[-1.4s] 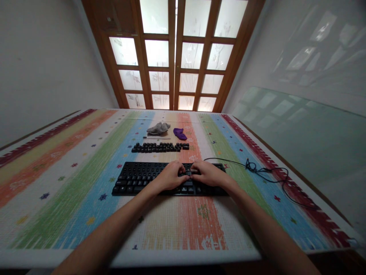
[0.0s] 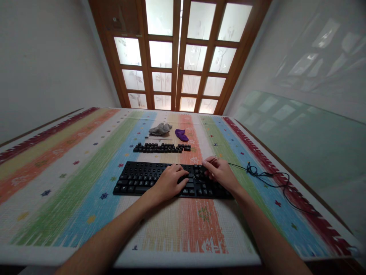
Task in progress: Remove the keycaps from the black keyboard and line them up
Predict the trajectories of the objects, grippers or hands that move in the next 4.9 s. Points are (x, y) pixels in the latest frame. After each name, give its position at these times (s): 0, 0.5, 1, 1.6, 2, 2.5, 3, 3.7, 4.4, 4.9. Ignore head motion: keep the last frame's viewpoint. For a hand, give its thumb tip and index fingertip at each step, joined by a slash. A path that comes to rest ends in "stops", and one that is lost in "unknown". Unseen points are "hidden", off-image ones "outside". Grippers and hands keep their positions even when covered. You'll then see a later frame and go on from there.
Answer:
thin metal prying tool: (212, 161) (211, 164) (208, 167) (191, 163) (196, 156) (196, 151) (199, 154) (210, 160) (221, 160) (220, 161)
black keycap: hidden hidden hidden hidden hidden hidden (187, 172) (192, 168) (187, 160) (186, 157)
left hand: (188, 180)/(189, 176) (188, 180)/(188, 176) (188, 180)/(188, 176) (187, 180)/(187, 176) (188, 182)/(186, 181) (188, 182)/(186, 182) (193, 179)/(193, 165) (191, 172)/(194, 170) (185, 161)/(184, 164) (185, 158)/(183, 161)
right hand: (201, 161)/(204, 166) (199, 168)/(206, 169) (197, 167)/(203, 170) (189, 166)/(189, 170) (190, 159)/(191, 168) (191, 153)/(191, 161) (189, 154)/(192, 165) (200, 157)/(199, 165) (213, 154)/(209, 162) (209, 156)/(207, 165)

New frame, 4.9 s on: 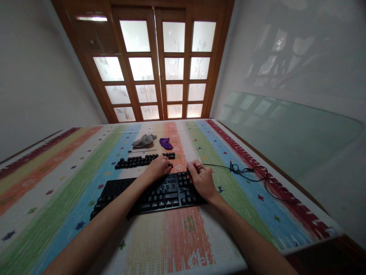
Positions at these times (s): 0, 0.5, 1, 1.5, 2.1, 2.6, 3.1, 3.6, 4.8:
thin metal prying tool: (199, 166) (200, 168) (198, 168) (197, 167) (193, 166) (146, 180) (114, 188) (106, 183) (103, 185)
left hand: (170, 167)/(169, 170) (170, 164)/(170, 164) (170, 162)/(170, 162) (170, 161)/(169, 160) (118, 162)/(116, 168) (105, 183)/(102, 193) (106, 186)/(98, 199) (105, 186)/(100, 200) (107, 192)/(109, 199)
right hand: (188, 163)/(188, 171) (187, 165)/(187, 174) (187, 165)/(187, 175) (186, 166)/(187, 175) (181, 164)/(182, 172) (129, 190)/(136, 191) (103, 193)/(105, 198) (97, 190)/(100, 200) (93, 193)/(97, 201)

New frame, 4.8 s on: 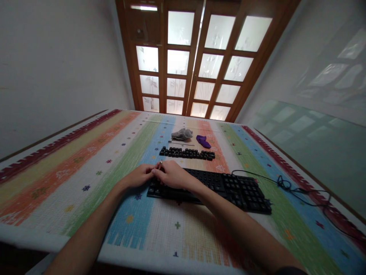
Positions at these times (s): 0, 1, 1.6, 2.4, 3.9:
thin metal prying tool: (160, 167) (155, 171) (154, 178) hidden hidden
left hand: (160, 173)/(158, 179) (156, 182)/(154, 180) (155, 181)/(154, 180) (152, 178)/(157, 178) (155, 177)/(156, 176)
right hand: (153, 172)/(155, 180) (157, 173)/(160, 173) (155, 181)/(156, 178) (154, 182)/(156, 175) (158, 178)/(160, 172)

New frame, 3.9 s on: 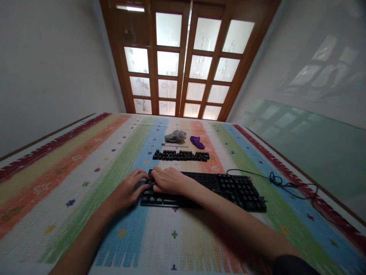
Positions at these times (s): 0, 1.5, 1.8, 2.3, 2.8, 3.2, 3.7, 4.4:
thin metal prying tool: hidden hidden hidden hidden (161, 165) (164, 168) (167, 172) (156, 167)
black keycap: (150, 181) (156, 161) stops
left hand: (148, 184)/(150, 183) (155, 163)/(154, 162) (154, 162)/(153, 161) (152, 174)/(151, 175) (155, 178)/(153, 180) stops
right hand: (152, 185)/(154, 178) (174, 186)/(174, 181) (170, 188)/(170, 182) (157, 188)/(160, 184) (159, 167)/(163, 175) (157, 173)/(160, 179) (158, 177)/(159, 183) (148, 172)/(153, 177)

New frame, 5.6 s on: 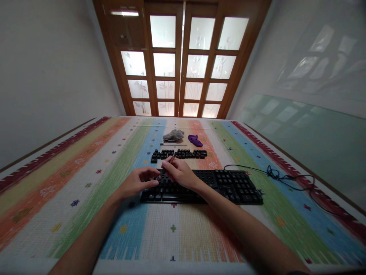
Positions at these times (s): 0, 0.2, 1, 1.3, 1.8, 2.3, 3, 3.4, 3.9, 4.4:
thin metal prying tool: (170, 160) (174, 162) (187, 145) (197, 137) (199, 137) (196, 139) (187, 144) (184, 150) (184, 149) (169, 164)
black keycap: (158, 178) (160, 176) (156, 157) (160, 160) stops
left hand: (159, 182)/(160, 175) (159, 178)/(160, 175) (157, 158)/(156, 157) (160, 162)/(159, 162) (160, 162)/(159, 162) (158, 162)/(159, 158) (159, 162)/(160, 161) (159, 161)/(160, 162) (159, 162)/(160, 161) (156, 164)/(155, 168)
right hand: (163, 162)/(164, 170) (166, 162)/(167, 172) (180, 144)/(178, 152) (190, 136)/(186, 144) (190, 136)/(188, 145) (187, 139)/(186, 148) (180, 145)/(179, 154) (179, 146)/(179, 157) (177, 148)/(177, 158) (162, 168)/(168, 178)

